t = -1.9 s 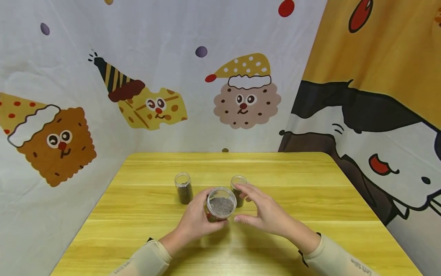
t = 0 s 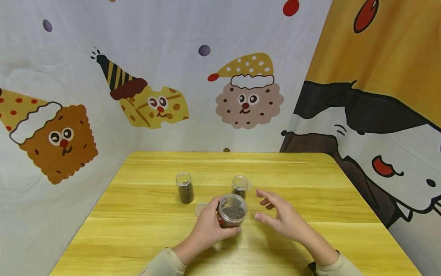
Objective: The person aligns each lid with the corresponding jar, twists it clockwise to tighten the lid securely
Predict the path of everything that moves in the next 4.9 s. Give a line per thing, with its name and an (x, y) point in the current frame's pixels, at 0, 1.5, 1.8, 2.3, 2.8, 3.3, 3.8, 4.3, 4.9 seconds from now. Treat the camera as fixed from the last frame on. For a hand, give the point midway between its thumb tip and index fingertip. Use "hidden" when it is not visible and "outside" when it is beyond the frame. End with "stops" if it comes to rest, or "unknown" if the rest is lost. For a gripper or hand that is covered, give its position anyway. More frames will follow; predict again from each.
wide clear jar with red label: (232, 212) (257, 216) (261, 215) (269, 210) (274, 206) (279, 203) (283, 200) (282, 197) (283, 196)
left hand: (236, 213) (261, 217) (265, 216) (272, 212) (278, 209) (282, 204) (285, 202) stops
right hand: (257, 204) (278, 201) (281, 199) (288, 196) (293, 193) (297, 191) stops

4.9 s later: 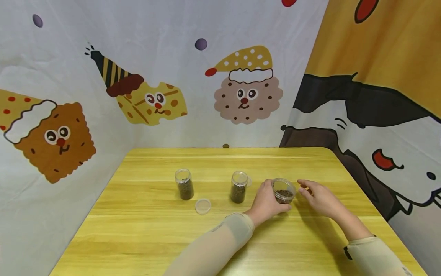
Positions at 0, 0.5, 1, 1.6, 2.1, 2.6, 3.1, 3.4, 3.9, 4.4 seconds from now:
left hand: (285, 194) (283, 190) (284, 188) (282, 189) (281, 191) (279, 203) (241, 211) (220, 208) (223, 199) (232, 191)
right hand: (300, 186) (299, 187) (301, 188) (301, 188) (300, 189) (300, 190) (295, 191) (287, 188) (266, 188) (258, 183)

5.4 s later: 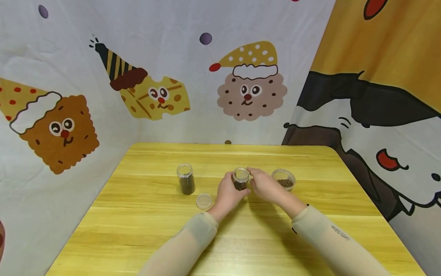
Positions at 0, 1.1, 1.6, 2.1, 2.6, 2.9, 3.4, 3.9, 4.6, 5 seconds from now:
slim clear jar with dark contents: (240, 182) (240, 182) (238, 181) (235, 174) (231, 168) (231, 167) (230, 167) (231, 168) (228, 169) (227, 170)
small translucent plastic lid: hidden hidden hidden (252, 163) (260, 160) (256, 161) (248, 163) (245, 164) (243, 167) (242, 167)
left hand: (243, 182) (244, 187) (243, 187) (241, 177) (231, 171) (230, 171) (228, 170) stops
right hand: (251, 174) (242, 179) (244, 177) (248, 162) (261, 158) (256, 161) (249, 163) (246, 164) (243, 166) (242, 166)

